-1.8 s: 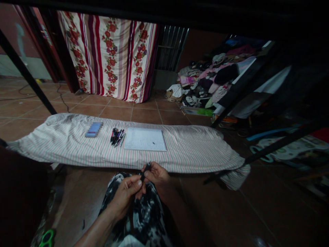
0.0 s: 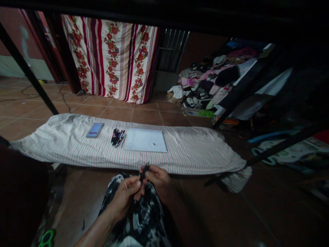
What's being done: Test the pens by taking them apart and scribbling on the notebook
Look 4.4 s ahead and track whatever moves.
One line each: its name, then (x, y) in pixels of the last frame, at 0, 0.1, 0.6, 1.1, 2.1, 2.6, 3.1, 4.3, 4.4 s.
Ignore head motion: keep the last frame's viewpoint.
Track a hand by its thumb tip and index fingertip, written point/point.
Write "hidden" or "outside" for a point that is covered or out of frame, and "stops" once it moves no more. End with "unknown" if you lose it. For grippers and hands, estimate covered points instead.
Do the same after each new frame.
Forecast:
black pen: (144, 174) (145, 173) (145, 172) (148, 168) (146, 169) (145, 171) (145, 169) (142, 161) (142, 161)
left hand: (143, 180)/(147, 185) (144, 180)/(147, 186) (145, 178)/(147, 185) (148, 173)/(150, 179) (146, 175)/(147, 181) (145, 178)/(146, 186) (145, 174)/(146, 183) (142, 164)/(145, 169) (142, 164)/(145, 168)
right hand: (145, 172)/(142, 170) (145, 173)/(144, 172) (146, 171)/(145, 170) (147, 166)/(147, 166) (146, 167)/(144, 167) (146, 170)/(142, 170) (145, 168)/(142, 168) (158, 144)/(157, 143) (159, 144)/(157, 142)

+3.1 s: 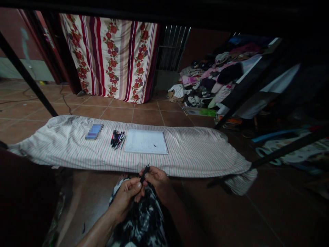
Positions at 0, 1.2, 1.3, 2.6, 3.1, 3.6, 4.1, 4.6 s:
black pen: (144, 175) (141, 165) (141, 165) (140, 170) (139, 175) (140, 179) (141, 180) (142, 180)
small metal pen tip cone: (155, 146) (155, 146) (155, 146) (153, 145) (152, 153) (152, 161) (152, 164) (152, 165)
left hand: (144, 181)/(145, 189) (141, 169)/(145, 173) (141, 168)/(144, 173) (140, 174)/(144, 179) (139, 181)/(143, 184) (139, 185)/(143, 188) (140, 186)/(144, 188) (142, 186)/(145, 190)
right hand: (144, 173)/(141, 173) (158, 146)/(157, 145) (159, 146)/(158, 144) (154, 146)/(153, 144) (153, 155)/(152, 151) (152, 165)/(153, 161) (153, 167)/(153, 164) (155, 166)/(152, 165)

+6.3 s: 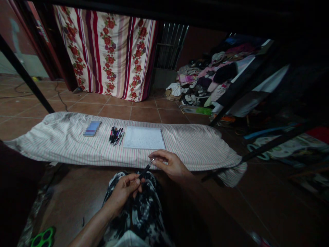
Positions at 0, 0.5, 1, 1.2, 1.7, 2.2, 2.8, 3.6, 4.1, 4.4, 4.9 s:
left hand: (143, 179)/(146, 182) (143, 179)/(146, 181) (143, 179)/(146, 181) (143, 179)/(146, 181) (143, 179)/(146, 181) (145, 180)/(147, 184) (146, 179)/(148, 182) (146, 179)/(147, 184) (148, 179)/(146, 189) (147, 179)/(146, 188) (147, 179)/(148, 185)
right hand: (153, 162)/(148, 159) (152, 164)/(149, 160) (151, 164)/(150, 160) (152, 163)/(150, 161) (155, 158)/(153, 156) (158, 156)/(156, 152) (158, 156)/(157, 153) stops

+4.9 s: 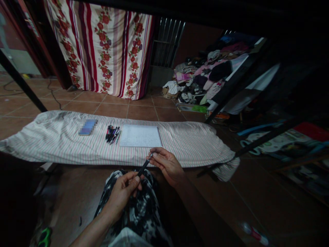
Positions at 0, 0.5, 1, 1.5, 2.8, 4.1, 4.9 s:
black pen: (143, 169) (143, 168) (144, 168) (144, 169) (139, 177) (132, 207) (137, 214)
small metal pen tip cone: (150, 157) (151, 157) (152, 157) (152, 158) (151, 166) (146, 195) (150, 205)
left hand: (143, 176)/(143, 182) (142, 176)/(142, 186) (144, 177)/(143, 184) (146, 177)/(146, 176) (142, 181)/(145, 176) (131, 217)/(135, 202) (135, 224)/(141, 212)
right hand: (153, 154)/(151, 152) (153, 155)/(151, 153) (153, 156)/(150, 154) (153, 158)/(150, 155) (150, 165)/(150, 165) (146, 200)/(139, 192) (152, 206)/(146, 205)

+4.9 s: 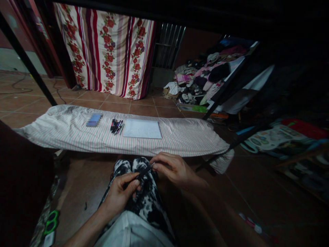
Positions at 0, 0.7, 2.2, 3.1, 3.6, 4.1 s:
black pen: (142, 174) (142, 177) (144, 185) (139, 173) stops
left hand: (141, 180)/(145, 177) (138, 183)/(143, 179) (141, 190)/(146, 199) (135, 180)/(139, 182) (137, 182)/(139, 189) (138, 182)/(141, 187)
right hand: (154, 165)/(150, 166) (152, 165)/(154, 170) (154, 175)/(153, 182) (152, 162)/(149, 166) (150, 165)/(147, 164) (149, 168)/(145, 164)

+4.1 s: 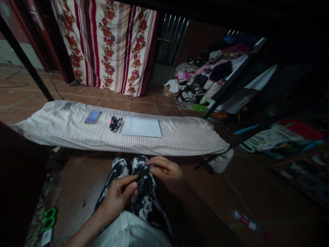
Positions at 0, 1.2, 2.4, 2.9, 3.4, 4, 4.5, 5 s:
black pen: (141, 174) (142, 175) (146, 172) (144, 173) (143, 169) (150, 170) stops
small metal pen tip cone: (151, 166) (151, 165) (153, 159) (156, 155) (151, 154) (158, 156) stops
left hand: (139, 183)/(142, 188) (139, 183)/(142, 186) (144, 178)/(146, 193) (138, 176)/(146, 177) (139, 177)/(145, 184) (148, 180)/(146, 193) (146, 180)/(145, 194) (146, 183)/(148, 189)
right hand: (150, 169)/(146, 165) (149, 167)/(145, 163) (151, 163)/(146, 160) (154, 158)/(151, 156) (146, 163)/(142, 160) (151, 165)/(148, 164) (150, 163)/(147, 162) (149, 167)/(146, 166)

